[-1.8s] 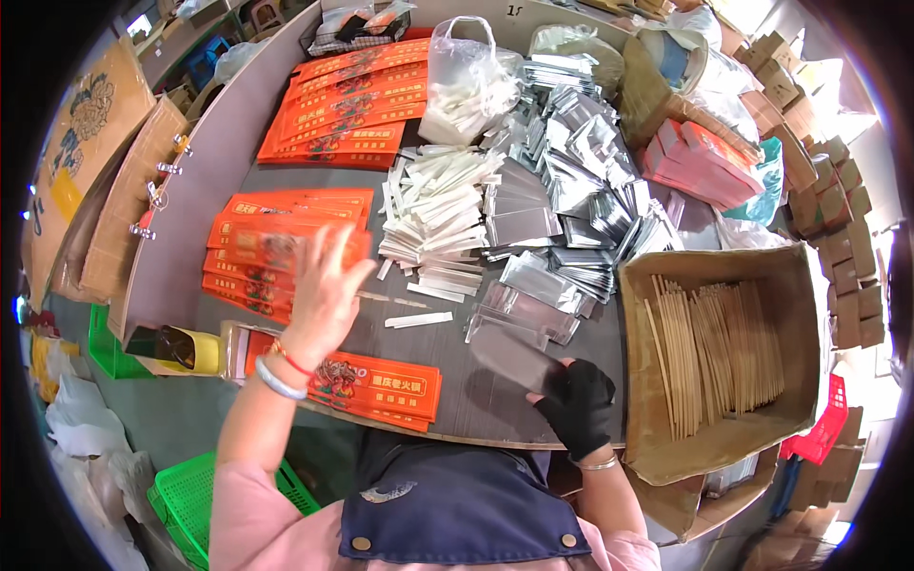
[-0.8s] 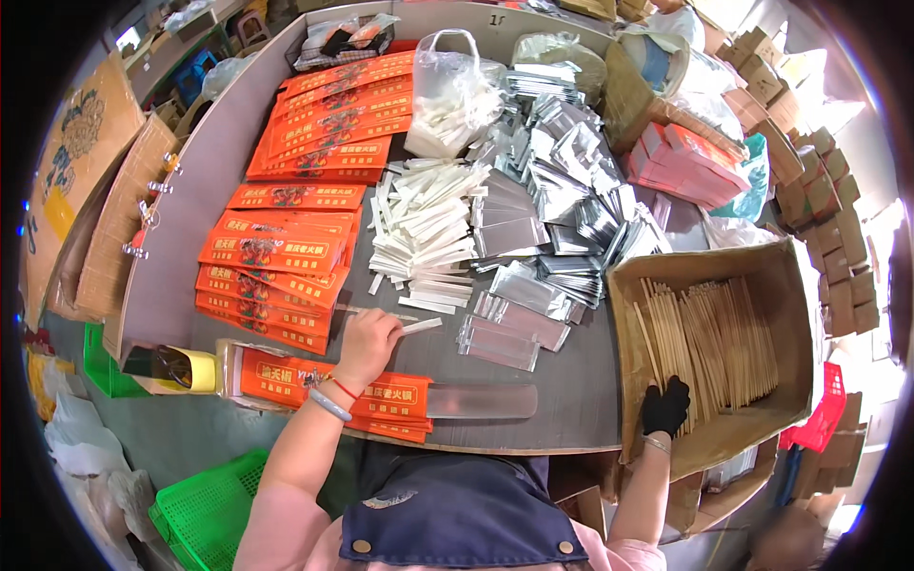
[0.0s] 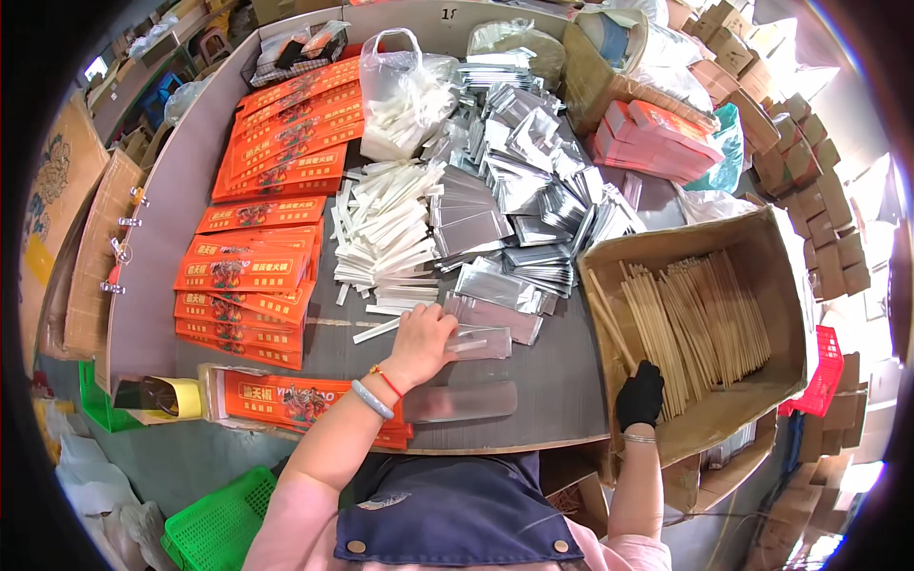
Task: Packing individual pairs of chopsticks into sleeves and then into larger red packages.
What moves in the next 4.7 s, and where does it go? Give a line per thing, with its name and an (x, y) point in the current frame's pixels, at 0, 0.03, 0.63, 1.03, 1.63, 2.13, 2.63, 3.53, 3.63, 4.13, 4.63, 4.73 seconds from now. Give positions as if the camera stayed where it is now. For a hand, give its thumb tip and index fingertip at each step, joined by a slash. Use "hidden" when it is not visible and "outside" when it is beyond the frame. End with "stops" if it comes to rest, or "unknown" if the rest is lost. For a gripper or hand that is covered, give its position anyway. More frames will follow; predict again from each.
flat metal guide blade: (451, 403) (451, 403) (451, 403) (451, 403) (488, 396) (425, 408) (466, 412) (466, 412) (466, 412) (466, 412) (496, 376) (496, 376)
red printed sleeve: (311, 401) (311, 401) (322, 412) (334, 409) (239, 270) (239, 270) (239, 270) (239, 270) (239, 270) (239, 270) (239, 270) hidden
red printed sleeve: hidden hidden hidden hidden (314, 403) (314, 403) (314, 403) (314, 403) (314, 403) (339, 407) (267, 318) (246, 282)
pair of wooden chopsticks: (613, 323) (619, 328) (482, 403) hidden hidden hidden hidden hidden hidden hidden hidden hidden
pair of wooden chopsticks: hidden hidden hidden hidden hidden hidden hidden (534, 338) (491, 372) (469, 397) hidden hidden
white wrapped toothpick: (463, 345) (463, 344) (459, 395) hidden hidden hidden hidden hidden hidden hidden hidden hidden
white wrapped toothpick: (377, 331) (377, 331) (377, 331) (377, 331) (377, 331) (377, 331) (378, 327) (462, 394) (456, 399) (458, 391) hidden hidden
clear plastic packet: (474, 343) (475, 342) (457, 404) hidden hidden hidden hidden hidden hidden hidden hidden hidden
clear plastic packet: hidden hidden (467, 339) (467, 339) (467, 339) (467, 339) (467, 339) (476, 396) (469, 401) (456, 401) hidden hidden
left hand: (452, 352)/(452, 333) (454, 352)/(453, 335) (420, 431)/(416, 388) (436, 414)/(445, 377) (408, 400)/(366, 349) (401, 390)/(371, 344) (403, 334)/(401, 329) (452, 399)/(447, 384) (443, 414)/(437, 392) (437, 428)/(438, 381) (367, 367)/(372, 346) (373, 367)/(359, 325)
right hand: (634, 378)/(639, 370) (635, 376)/(641, 368) (507, 407)/(499, 395) (448, 416)/(455, 387) (498, 419)/(516, 380) (456, 413)/(466, 373) (647, 368)/(655, 363) (586, 375)/(582, 365) (555, 392)/(548, 378) (506, 400)/(510, 387) (505, 408)/(527, 372) (511, 407)/(534, 369)

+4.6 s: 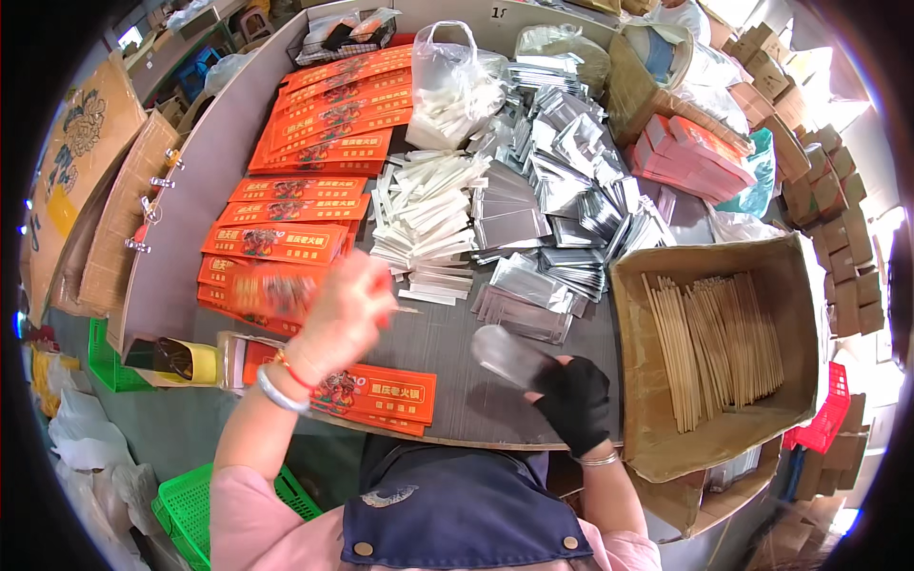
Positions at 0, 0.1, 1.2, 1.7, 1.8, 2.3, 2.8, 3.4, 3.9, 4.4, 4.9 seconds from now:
flat metal guide blade: (526, 365) (525, 366) (482, 399) (482, 399) (482, 399) (482, 399) (482, 399) (481, 393) (515, 357) (500, 408) (482, 403)
red printed sleeve: (293, 293) (275, 255) (276, 206) stops
red printed sleeve: (346, 390) (346, 390) (346, 390) (346, 390) (346, 390) (346, 390) (340, 389) (352, 387) (308, 294) (261, 263) (261, 263)
pair of wooden chopsticks: hidden hidden hidden (646, 327) (642, 324) (639, 324) (505, 399) hidden hidden hidden hidden
white wrapped toothpick: hidden hidden (442, 328) (457, 360) (458, 364) (473, 394) hidden hidden hidden hidden hidden
clear plastic packet: hidden hidden hidden (519, 300) (522, 295) (489, 396) (469, 399) hidden hidden hidden hidden
left hand: (390, 351)/(397, 330) (395, 352)/(385, 308) (431, 329)/(427, 327) (502, 310)/(506, 291) (503, 310)/(505, 292) (467, 403)/(468, 379) (437, 421)/(439, 378) (448, 412)/(466, 394) (385, 330)/(386, 326) (432, 403)/(396, 346) (426, 324)/(421, 315)
right hand: (522, 404)/(548, 369) (528, 403)/(555, 368) (660, 379)/(674, 374) (655, 380)/(664, 377) (655, 378)/(663, 374) (652, 375)/(661, 370) (525, 408)/(521, 397) (478, 414)/(497, 380) (515, 397)/(539, 361) (516, 431)/(526, 389) (628, 363)/(656, 350)

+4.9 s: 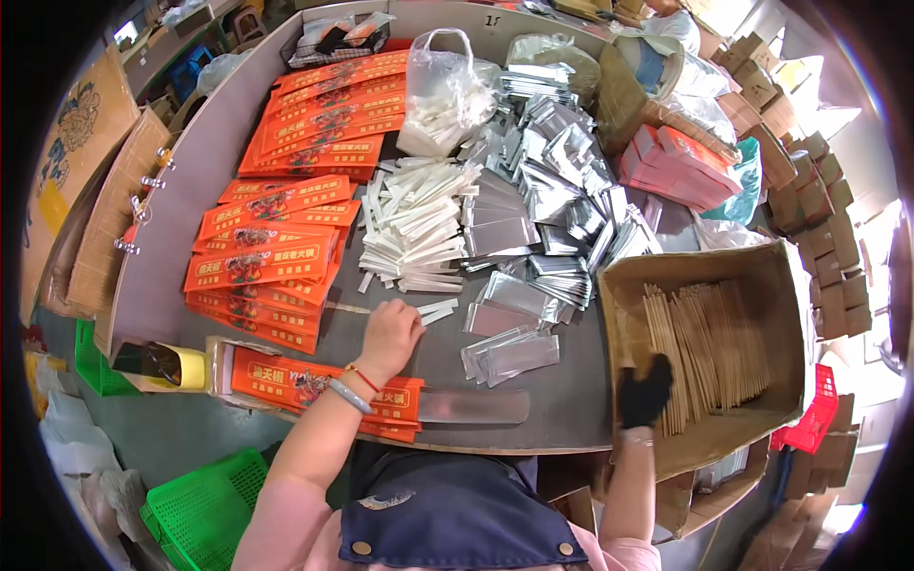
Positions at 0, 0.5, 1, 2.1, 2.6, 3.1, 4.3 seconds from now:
flat metal guide blade: (464, 407) (464, 407) (464, 407) (518, 370) (486, 413) (466, 405) (466, 405)
red printed sleeve: (321, 390) (321, 390) (321, 390) (282, 282) (277, 216) stops
white wrapped toothpick: (433, 307) (513, 352) (470, 402) hidden hidden hidden hidden
clear plastic packet: (520, 357) (521, 348) (478, 406) hidden hidden hidden hidden
left hand: (421, 330)/(417, 321) (495, 355)/(496, 343) (449, 412)/(449, 391) (368, 326)/(374, 311) (429, 405)/(391, 349) (421, 312)/(416, 301) (436, 428)/(439, 383)
right hand: (620, 371)/(648, 359) (653, 384)/(660, 383) (612, 384)/(615, 370) (517, 407)/(542, 375) (496, 433)/(513, 393) (638, 373)/(659, 365) (495, 414)/(494, 399)

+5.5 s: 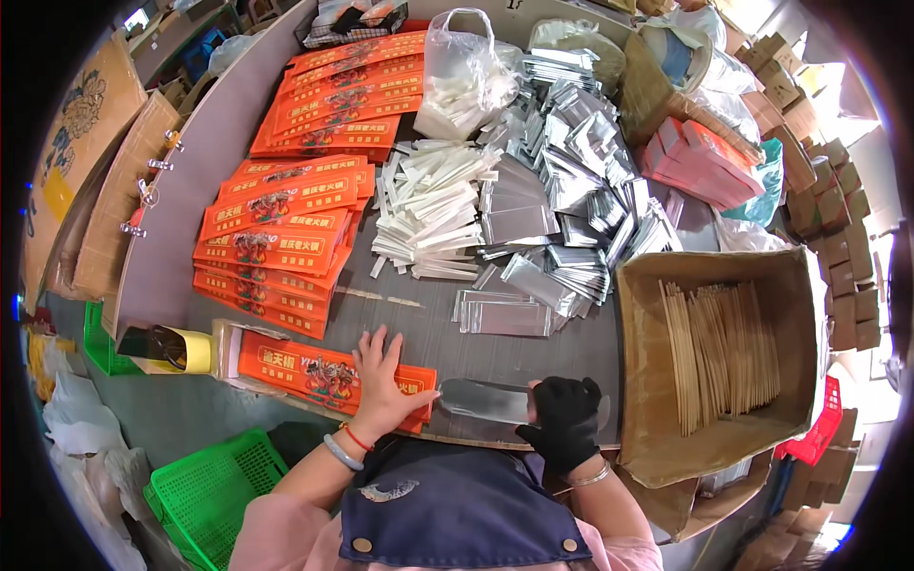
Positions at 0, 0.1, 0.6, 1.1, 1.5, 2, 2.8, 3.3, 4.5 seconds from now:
flat metal guide blade: (503, 404) (487, 407) (479, 400) (479, 400) (479, 400) (479, 400) (479, 400) (516, 389) (480, 396)
red printed sleeve: (336, 375) (336, 375) (336, 375) (336, 375) (336, 375) (336, 375) (356, 377) (272, 222) (272, 222)
white wrapped toothpick: hidden hidden (451, 282) (488, 327) (500, 327) (487, 398) hidden hidden hidden
clear plastic packet: (506, 317) (506, 317) (506, 317) (506, 317) (515, 322) (492, 399) hidden hidden hidden
left hand: (435, 395)/(398, 337) (436, 395)/(400, 337) (440, 294)/(439, 285) (476, 332)/(474, 321) (489, 333)/(493, 316) (470, 398)/(469, 378) (457, 403)/(470, 367) (435, 387)/(402, 330) (436, 316)/(434, 312)
right hand: (513, 429)/(532, 388) (486, 429)/(504, 388) (668, 352)/(696, 350) (650, 380)/(668, 377) (652, 385)/(654, 389) (610, 388)/(611, 376) (463, 410)/(477, 375) (522, 417)/(546, 377) (649, 396)/(660, 396)

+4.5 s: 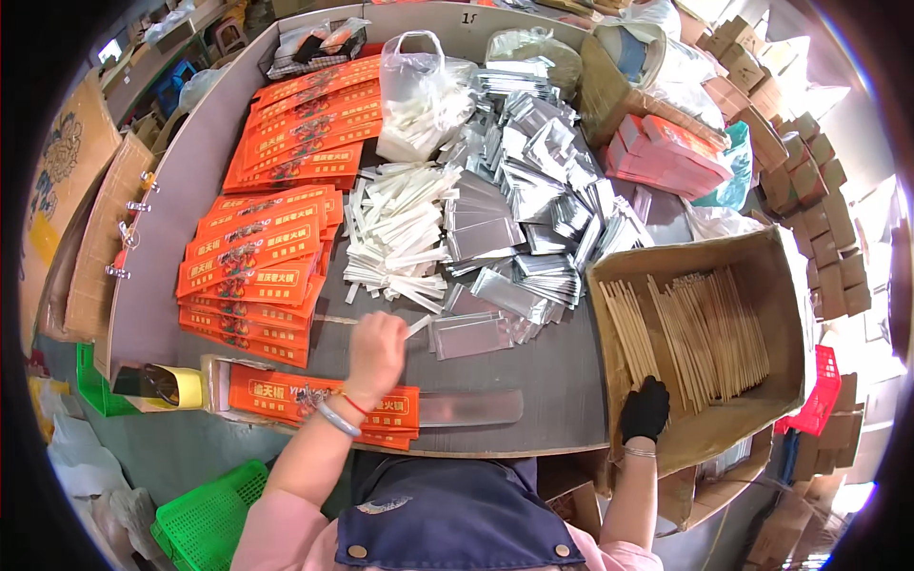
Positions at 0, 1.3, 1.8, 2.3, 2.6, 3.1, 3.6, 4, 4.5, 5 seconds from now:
flat metal guide blade: (461, 408) (461, 408) (502, 389) (439, 413) (470, 411) (470, 411) (470, 411) (470, 411) (494, 382) (475, 417)
red printed sleeve: (317, 400) (346, 400) (256, 307) (239, 341) stops
red printed sleeve: hidden hidden (320, 404) (320, 404) (320, 404) (320, 404) (320, 404) (336, 406) (277, 337) (242, 283)
pair of wooden chopsticks: hidden hidden hidden hidden hidden (625, 334) (510, 388) (472, 398) hidden hidden
white wrapped toothpick: (416, 327) (416, 327) (416, 327) (416, 327) (409, 328) (467, 347) (464, 405) hidden hidden hidden
clear plastic packet: hidden (467, 331) (467, 331) (467, 331) (467, 331) (468, 331) (465, 405) (462, 404) hidden hidden
left hand: (410, 335)/(408, 332) (440, 418)/(445, 380) (385, 371)/(370, 328) (417, 412)/(384, 361) (400, 342)/(393, 334) (450, 348)/(449, 324) (445, 413)/(438, 384) (434, 428)/(438, 381) (384, 366)/(387, 355) (422, 415)/(381, 358)
right hand: (633, 390)/(644, 389) (480, 410)/(488, 384) (512, 415)/(538, 378) (444, 435)/(457, 394) (620, 377)/(636, 367) (635, 388)/(640, 384) (569, 404)/(564, 392) (518, 402)/(518, 391) (501, 415)/(523, 375) (491, 438)/(506, 396)

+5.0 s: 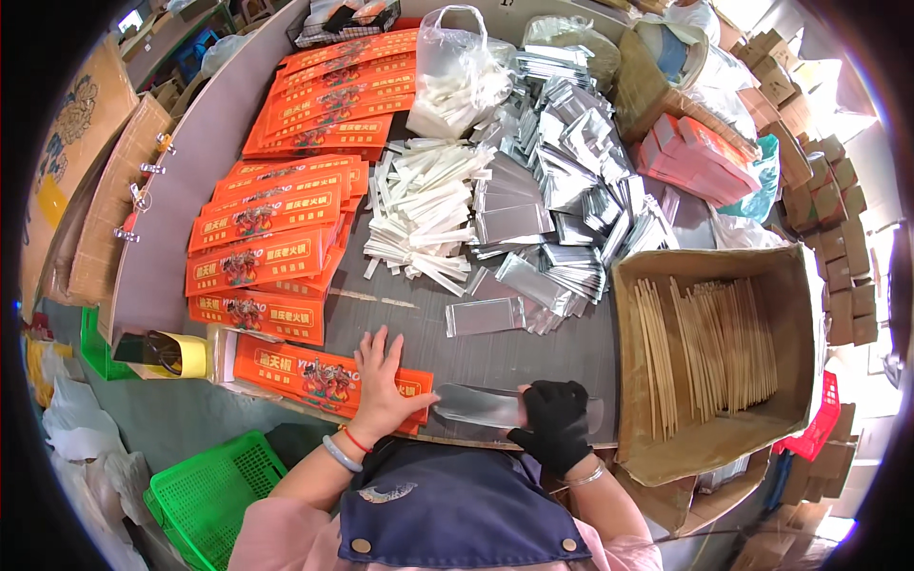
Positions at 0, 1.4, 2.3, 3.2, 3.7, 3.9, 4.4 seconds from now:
flat metal guide blade: (494, 408) (491, 405) (491, 405) (499, 411) (474, 400) stops
red printed sleeve: (333, 380) (333, 380) (358, 380) (256, 257) stops
clear plastic packet: (484, 315) (482, 401) hidden hidden hidden hidden hidden
bunch of clear plastic packets: (534, 288) (534, 288) (534, 288) (534, 288) (515, 290) (503, 318) (511, 327)
left hand: (435, 399)/(399, 337) (444, 416)/(447, 376) (459, 404)/(477, 369) (439, 402)/(402, 342) (426, 298)/(421, 288) (412, 303)/(408, 301) (476, 338)/(481, 309)
right hand: (504, 429)/(523, 388) (587, 405)/(586, 388) (470, 408)/(483, 381) (501, 434)/(523, 395) (519, 323)/(538, 285) (502, 351)/(511, 309) (648, 391)/(659, 389)

